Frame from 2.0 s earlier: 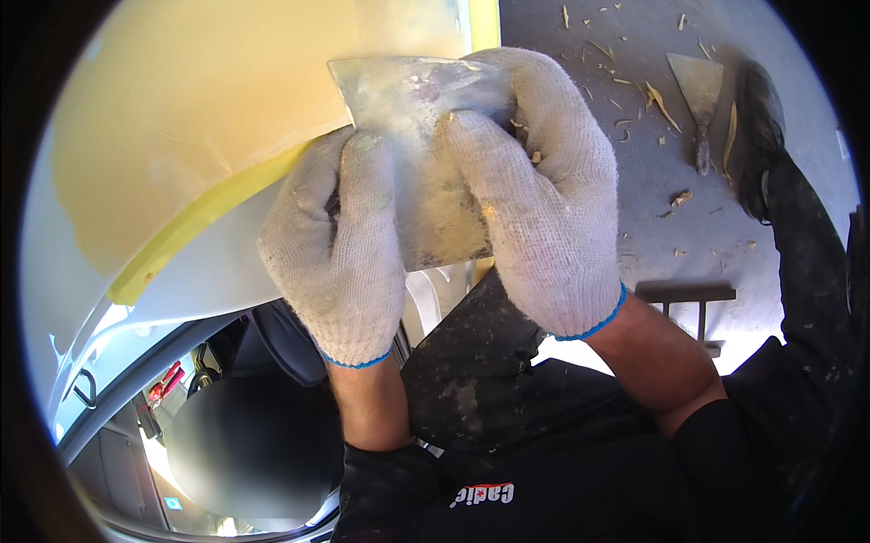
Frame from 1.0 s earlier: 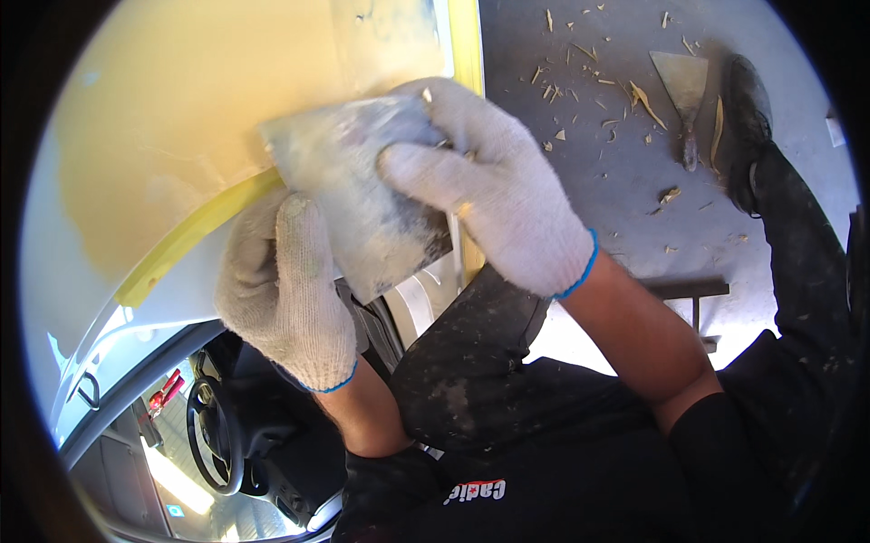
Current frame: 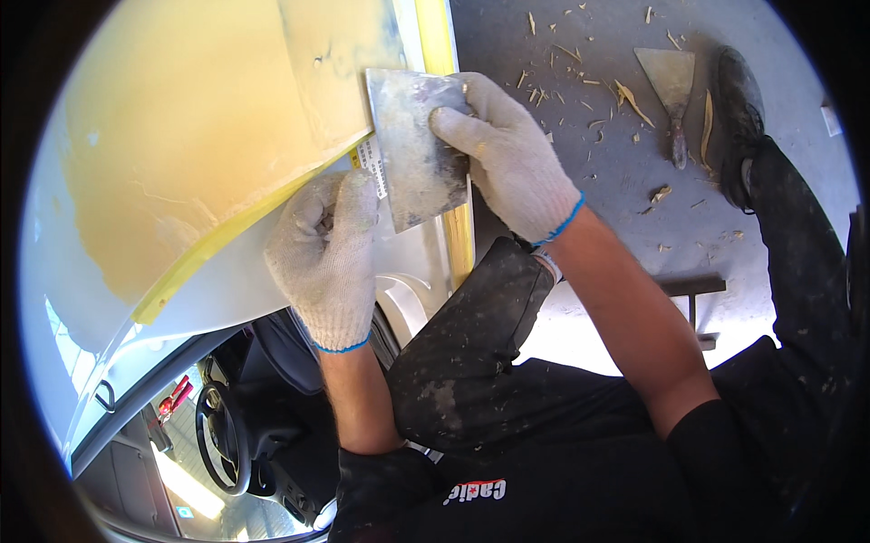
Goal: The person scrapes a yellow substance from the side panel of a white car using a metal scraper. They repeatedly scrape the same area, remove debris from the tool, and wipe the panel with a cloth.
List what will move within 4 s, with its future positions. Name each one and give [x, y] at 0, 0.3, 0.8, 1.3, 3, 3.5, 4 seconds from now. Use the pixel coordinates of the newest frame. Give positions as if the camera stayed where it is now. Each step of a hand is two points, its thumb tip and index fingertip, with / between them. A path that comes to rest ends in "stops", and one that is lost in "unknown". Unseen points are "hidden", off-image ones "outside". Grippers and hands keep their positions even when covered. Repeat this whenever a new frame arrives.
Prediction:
flat metal scraper plate: [415, 147] [392, 166] [376, 180] [420, 149] hidden [701, 246] [821, 220]
low metal stool: [696, 299] [696, 299] [696, 299] [696, 299] [686, 313] [794, 268] hidden
left hand: [353, 182]/[353, 182] [349, 180]/[350, 178] [336, 195]/[337, 194] [355, 201]/[341, 197] [745, 343]/[745, 351] [844, 213]/[837, 201] outside
right hand: [437, 120]/[422, 102] [409, 138]/[396, 119] [395, 148]/[383, 129] [433, 116]/[411, 99] [777, 417]/[777, 404] [730, 260]/[727, 210] [842, 241]/[776, 166]

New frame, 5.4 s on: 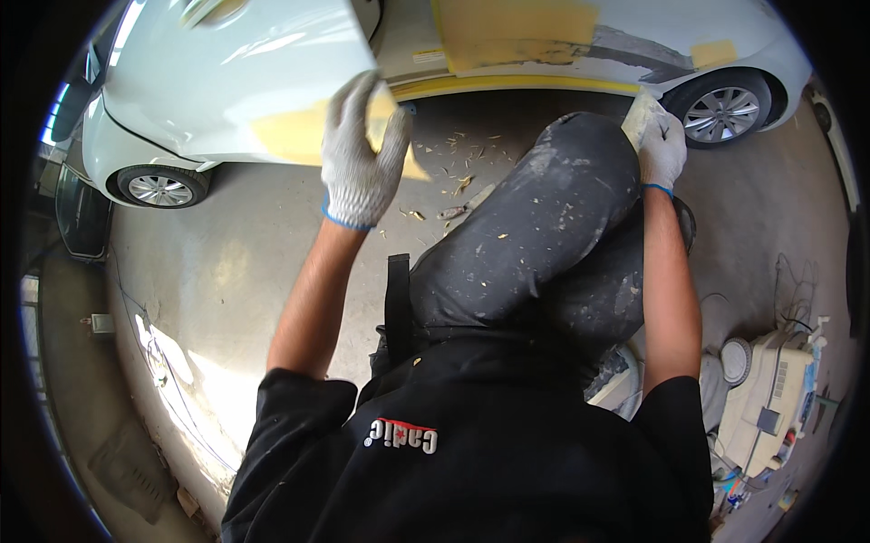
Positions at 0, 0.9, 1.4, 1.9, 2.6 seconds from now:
flat metal scraper plate: [639, 119] [584, 63] hidden hidden outside
white car front door: [258, 75] [357, 19] stops
left hand: [402, 112]/[351, 74] [350, 143]/[338, 114] [349, 157]/[334, 141] [347, 163]/[335, 143] [355, 159]/[347, 135]
right hand: [653, 114]/[657, 108] [593, 52]/[597, 39] outside outside outside

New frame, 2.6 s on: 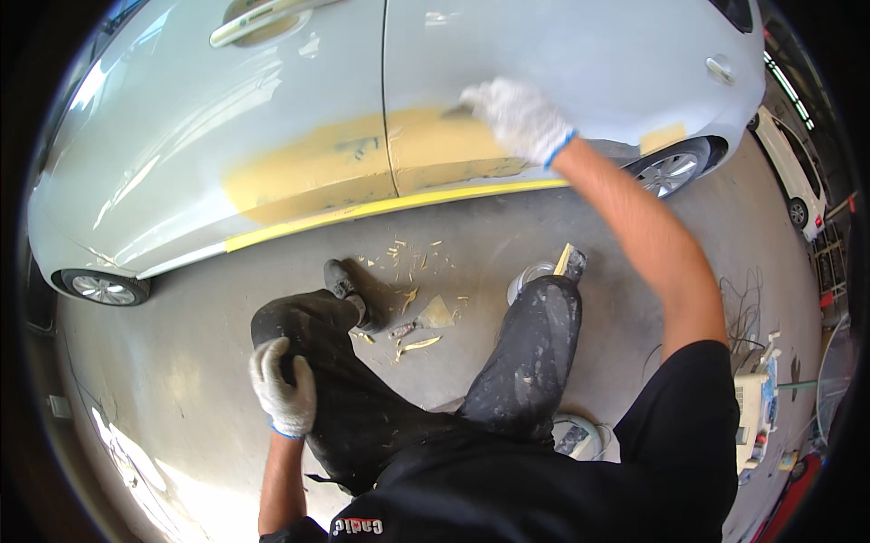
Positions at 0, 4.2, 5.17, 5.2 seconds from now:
flat metal scraper plate: [459, 110] [343, 351] [403, 175] [401, 177]
left hand: [302, 359]/[289, 337] [354, 356]/[355, 347] [389, 157]/[402, 150] [390, 157]/[402, 151]
right hand: [482, 115]/[465, 108] [621, 295]/[626, 239] [390, 157]/[403, 159] [390, 158]/[402, 159]

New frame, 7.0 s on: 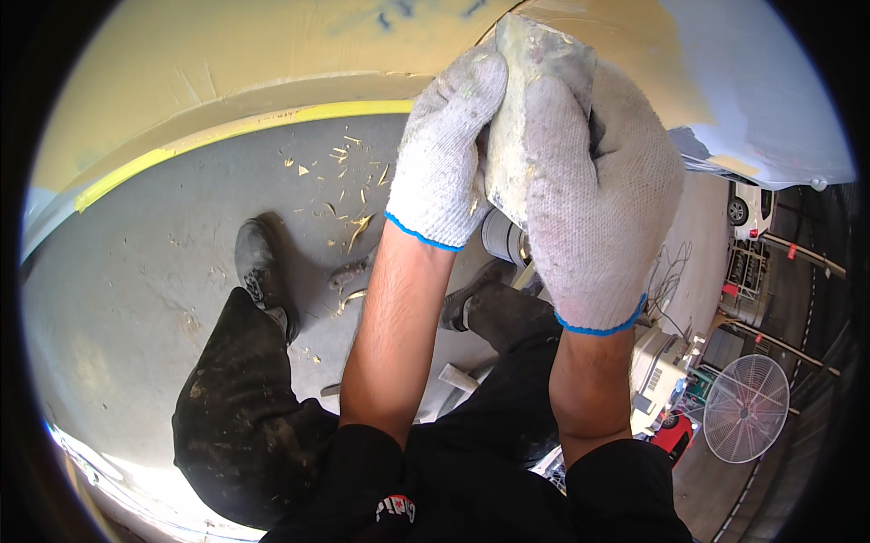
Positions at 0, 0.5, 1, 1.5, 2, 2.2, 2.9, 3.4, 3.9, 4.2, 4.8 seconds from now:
flat metal scraper plate: [523, 115] [517, 122] [507, 131] [516, 126] [520, 130] [518, 128] [492, 147] [517, 139] [507, 136] [470, 150] [547, 118]
left hand: [506, 85]/[510, 52] [486, 72]/[506, 53] [482, 84]/[506, 56] [484, 83]/[509, 58] [498, 82]/[519, 51] [498, 89]/[512, 52] [467, 102]/[485, 74] unknown
right hand: [524, 93]/[548, 65] [519, 94]/[541, 68] [509, 99]/[529, 74] [511, 96]/[538, 72] [517, 97]/[539, 74] [506, 102]/[533, 76] [489, 117]/[504, 97] [528, 98]/[544, 76] [510, 110]/[528, 85] [474, 120]/[486, 116] [551, 84]/[575, 63]

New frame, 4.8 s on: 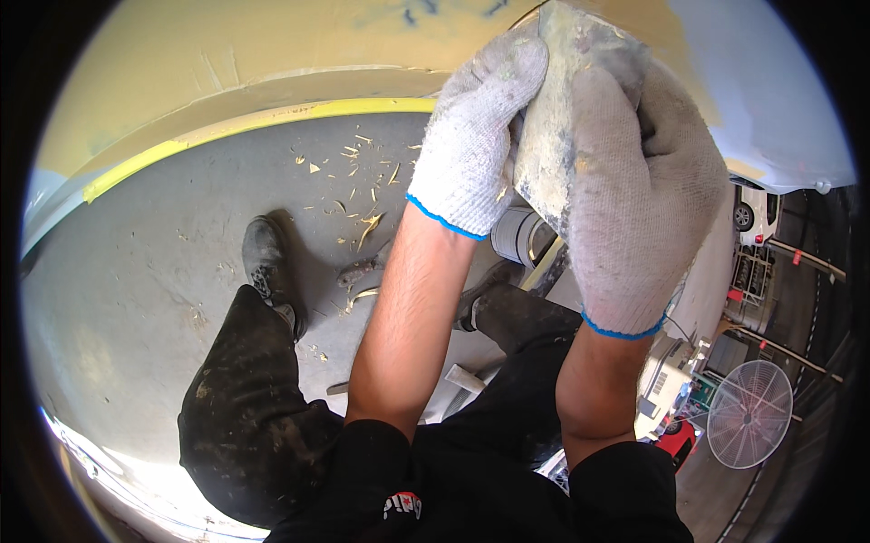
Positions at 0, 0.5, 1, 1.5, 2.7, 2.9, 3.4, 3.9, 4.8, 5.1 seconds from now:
flat metal scraper plate: [561, 115] [543, 118] [548, 120] [482, 139] [529, 362] [517, 360] [451, 450] [428, 430] [422, 414] [420, 414]
left hand: [525, 57]/[543, 33] [515, 71]/[527, 42] [514, 71]/[531, 42] [463, 111]/[483, 90] [410, 287]/[407, 289] [464, 377]/[452, 376] [399, 413]/[396, 413] [354, 381]/[362, 394] [342, 373]/[352, 386] [358, 376]/[364, 386]
right hand: [567, 82]/[588, 63] [550, 91]/[566, 73] [554, 92]/[566, 75] [487, 120]/[495, 112] [538, 340]/[514, 325] [533, 349]/[504, 331] [473, 436]/[449, 415] [438, 416]/[418, 405] [428, 402]/[412, 391] [422, 399]/[406, 390]

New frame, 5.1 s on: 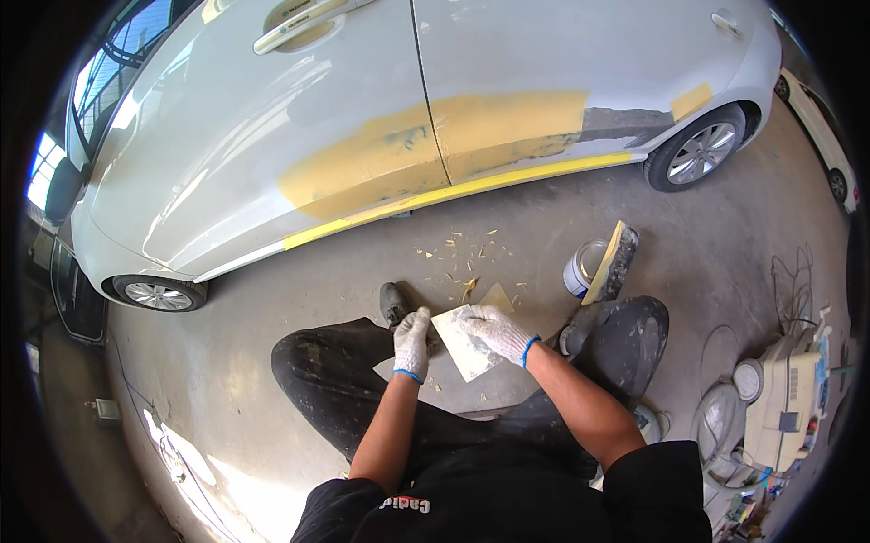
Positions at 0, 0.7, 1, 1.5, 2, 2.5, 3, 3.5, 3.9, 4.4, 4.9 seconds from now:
flat metal scraper plate: [466, 342] [476, 317] [471, 320] [477, 292] [469, 173] [457, 143] [453, 133] [452, 143] [450, 149] [452, 155] [450, 157]
left hand: [426, 309]/[431, 321] [426, 282]/[430, 293] [434, 283]/[436, 296] [435, 245]/[444, 253] [451, 156]/[456, 150] [444, 134]/[454, 128] [442, 127]/[453, 120] [445, 141]/[453, 134] [446, 147]/[453, 139] stops
right hand: [463, 321]/[455, 319] [478, 304]/[472, 301] [476, 300]/[469, 296] [478, 281]/[478, 277] [461, 161]/[468, 154] [451, 136]/[454, 127] [446, 141]/[445, 121] [436, 143]/[437, 130] [433, 148]/[438, 137] [437, 152]/[442, 141] [436, 154]/[440, 146]

